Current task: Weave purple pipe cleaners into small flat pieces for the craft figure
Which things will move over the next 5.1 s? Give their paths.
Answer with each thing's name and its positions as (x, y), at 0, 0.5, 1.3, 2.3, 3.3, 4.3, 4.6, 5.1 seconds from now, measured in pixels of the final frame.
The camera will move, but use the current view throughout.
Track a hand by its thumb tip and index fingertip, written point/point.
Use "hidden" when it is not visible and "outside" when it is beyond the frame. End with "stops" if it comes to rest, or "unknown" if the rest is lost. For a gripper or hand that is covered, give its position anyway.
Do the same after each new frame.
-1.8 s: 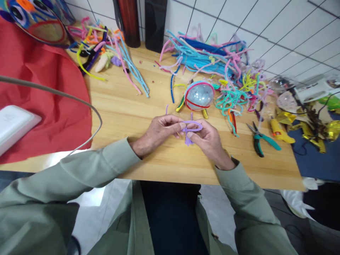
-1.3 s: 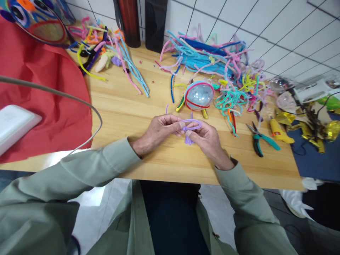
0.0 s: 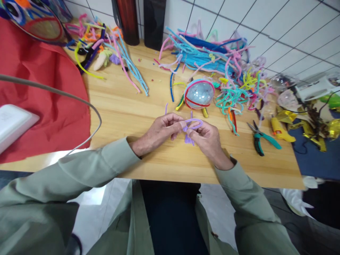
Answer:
left hand: (189, 123)/(183, 127) (188, 124)/(181, 129) (189, 128)/(182, 132) (188, 132)/(180, 133) (192, 131)/(182, 136) (192, 130)/(187, 132) (191, 132)/(186, 132) (187, 130)/(184, 134)
right hand: (188, 131)/(190, 133) (186, 132)/(188, 133) (186, 129)/(186, 132) (192, 126)/(194, 124) (190, 127)/(191, 124) (188, 127)/(191, 128) (186, 129)/(191, 131) (185, 130)/(188, 130)

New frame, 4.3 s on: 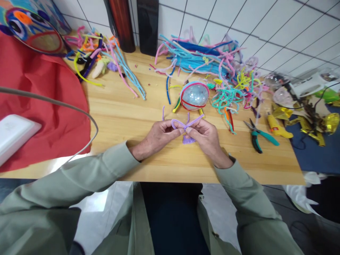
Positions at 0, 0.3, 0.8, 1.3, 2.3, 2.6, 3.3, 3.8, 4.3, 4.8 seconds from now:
looped purple pipe cleaner: (184, 125) (182, 127) (183, 129) (182, 129) (183, 134) (180, 132) (178, 131) (179, 128) (178, 129) (183, 126)

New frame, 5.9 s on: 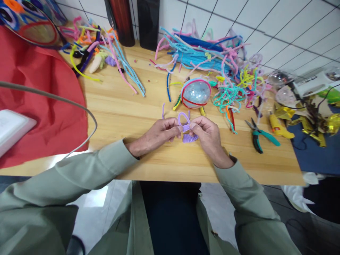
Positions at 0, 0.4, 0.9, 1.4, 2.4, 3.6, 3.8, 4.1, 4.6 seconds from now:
right hand: (189, 124)/(191, 128) (184, 125)/(188, 131) (181, 129)/(185, 130) (184, 126)/(186, 130) (184, 128)/(186, 130) stops

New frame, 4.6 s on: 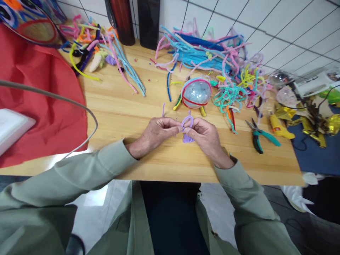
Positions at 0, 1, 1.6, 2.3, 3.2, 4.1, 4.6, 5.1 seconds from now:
looped purple pipe cleaner: (186, 124) (184, 123) (185, 123) (184, 123) (204, 113) (202, 113) (197, 114) (194, 117)
flat woven purple piece: (189, 139) (189, 139) (189, 139) (189, 139) (189, 139) (200, 123) (196, 123) (192, 125)
left hand: (184, 130)/(182, 130) (186, 129)/(178, 128) (186, 128)/(180, 127) (187, 128)/(181, 132) (180, 129)/(180, 131) (198, 113)/(192, 117) (194, 115)/(192, 118) (191, 115)/(190, 117)
right hand: (182, 129)/(185, 129) (183, 128)/(189, 127) (183, 128)/(187, 128) (182, 128)/(188, 129) (200, 117)/(204, 121) (202, 120)/(203, 117) (196, 121)/(199, 119) (192, 123)/(198, 119)

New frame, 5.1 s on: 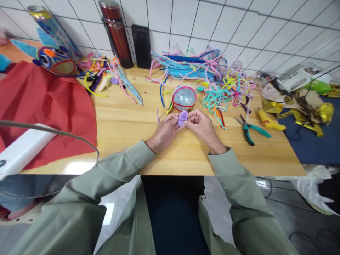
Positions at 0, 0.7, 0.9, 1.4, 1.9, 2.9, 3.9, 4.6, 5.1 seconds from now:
flat woven purple piece: (181, 123) (183, 124) (183, 125) (184, 125) (184, 124) (181, 119) (180, 119) (180, 128) (179, 131)
left hand: (180, 116)/(180, 117) (183, 115)/(182, 120) (185, 116)/(183, 121) (186, 118)/(185, 122) (186, 117)/(183, 119) (178, 116)/(179, 115) (178, 116)/(180, 115) (180, 119)/(183, 120) (179, 117)/(181, 126)
right hand: (182, 122)/(187, 118) (184, 120)/(187, 119) (183, 120)/(187, 120) (184, 119)/(188, 121) (187, 116)/(189, 120) (191, 118)/(192, 120) stops

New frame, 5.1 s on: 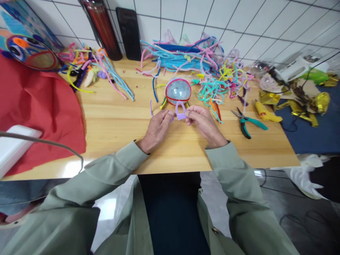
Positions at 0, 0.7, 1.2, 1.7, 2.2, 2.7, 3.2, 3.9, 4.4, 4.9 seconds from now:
looped purple pipe cleaner: (181, 113) (180, 114) (178, 119) stops
left hand: (173, 112)/(176, 121) (178, 109)/(175, 119) (175, 104)/(178, 116) (178, 109)/(177, 117) stops
right hand: (185, 113)/(186, 116) (183, 116)/(184, 117) (182, 120)/(183, 121) (180, 121)/(183, 122) stops

